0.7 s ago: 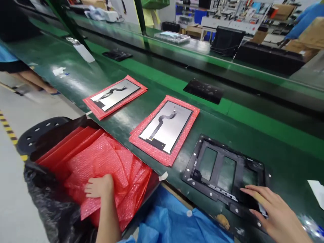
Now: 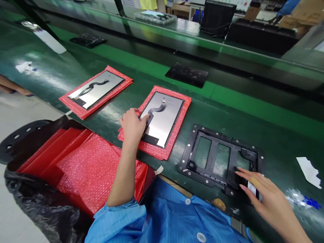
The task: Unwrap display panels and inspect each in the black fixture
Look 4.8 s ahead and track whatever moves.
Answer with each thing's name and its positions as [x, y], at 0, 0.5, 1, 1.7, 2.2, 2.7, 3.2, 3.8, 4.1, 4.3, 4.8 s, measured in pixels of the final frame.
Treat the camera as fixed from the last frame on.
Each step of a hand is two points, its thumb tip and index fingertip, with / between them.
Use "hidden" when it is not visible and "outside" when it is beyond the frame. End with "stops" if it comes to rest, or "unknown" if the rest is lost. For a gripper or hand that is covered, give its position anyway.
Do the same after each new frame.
black plastic bezel frame: [223, 161] [231, 159] [231, 159] hidden hidden hidden hidden hidden hidden hidden hidden
black display panel: [160, 119] [179, 128] [275, 131] [237, 166] [235, 165] [234, 164] [229, 162] [216, 157] [215, 157] [215, 155] [227, 159]
left hand: [148, 115]/[140, 112] [169, 129]/[163, 117] [199, 139]/[201, 123] [198, 158]/[198, 136] [197, 159]/[199, 139] [197, 158]/[201, 145] [196, 153]/[200, 145] [248, 202]/[255, 187] [252, 198]/[253, 186] [237, 155]/[244, 146] [236, 139]/[236, 136]
right hand: [242, 186]/[236, 175] [223, 173]/[218, 159] [297, 164]/[294, 150] [257, 169]/[263, 165] [253, 168]/[263, 163] [252, 163]/[259, 158] [260, 157]/[273, 178] [248, 147]/[266, 153] [248, 146]/[264, 152] [252, 144]/[265, 153] [270, 143]/[257, 154]

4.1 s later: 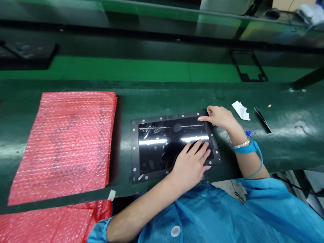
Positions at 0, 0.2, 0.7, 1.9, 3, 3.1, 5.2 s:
black display panel: [175, 144] [176, 143] [177, 147] [153, 129] outside outside outside
left hand: [210, 166]/[209, 153] [187, 134]/[191, 122] [172, 124]/[172, 120] [93, 124]/[116, 131] [115, 126]/[126, 122] [115, 126]/[127, 123] [2, 205]/outside
right hand: [197, 118]/[209, 117] [199, 115]/[210, 118] [202, 113]/[201, 124] [197, 125]/[197, 130] [180, 70]/[184, 70] [186, 71]/[190, 70] unknown

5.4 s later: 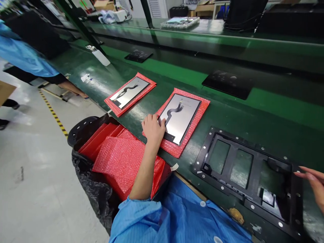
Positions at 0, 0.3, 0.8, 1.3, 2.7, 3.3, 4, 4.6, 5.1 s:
black display panel: [177, 117] [177, 117] [177, 117] [210, 132] [260, 174] [259, 174] [259, 174] [254, 173] [236, 164]
left hand: [163, 119]/[160, 118] [167, 115]/[161, 113] [165, 109]/[160, 113] [202, 133]/[196, 124] [214, 156]/[214, 136] [213, 156]/[215, 137] [216, 165]/[220, 145] [214, 164]/[218, 145] [268, 219]/[279, 199]

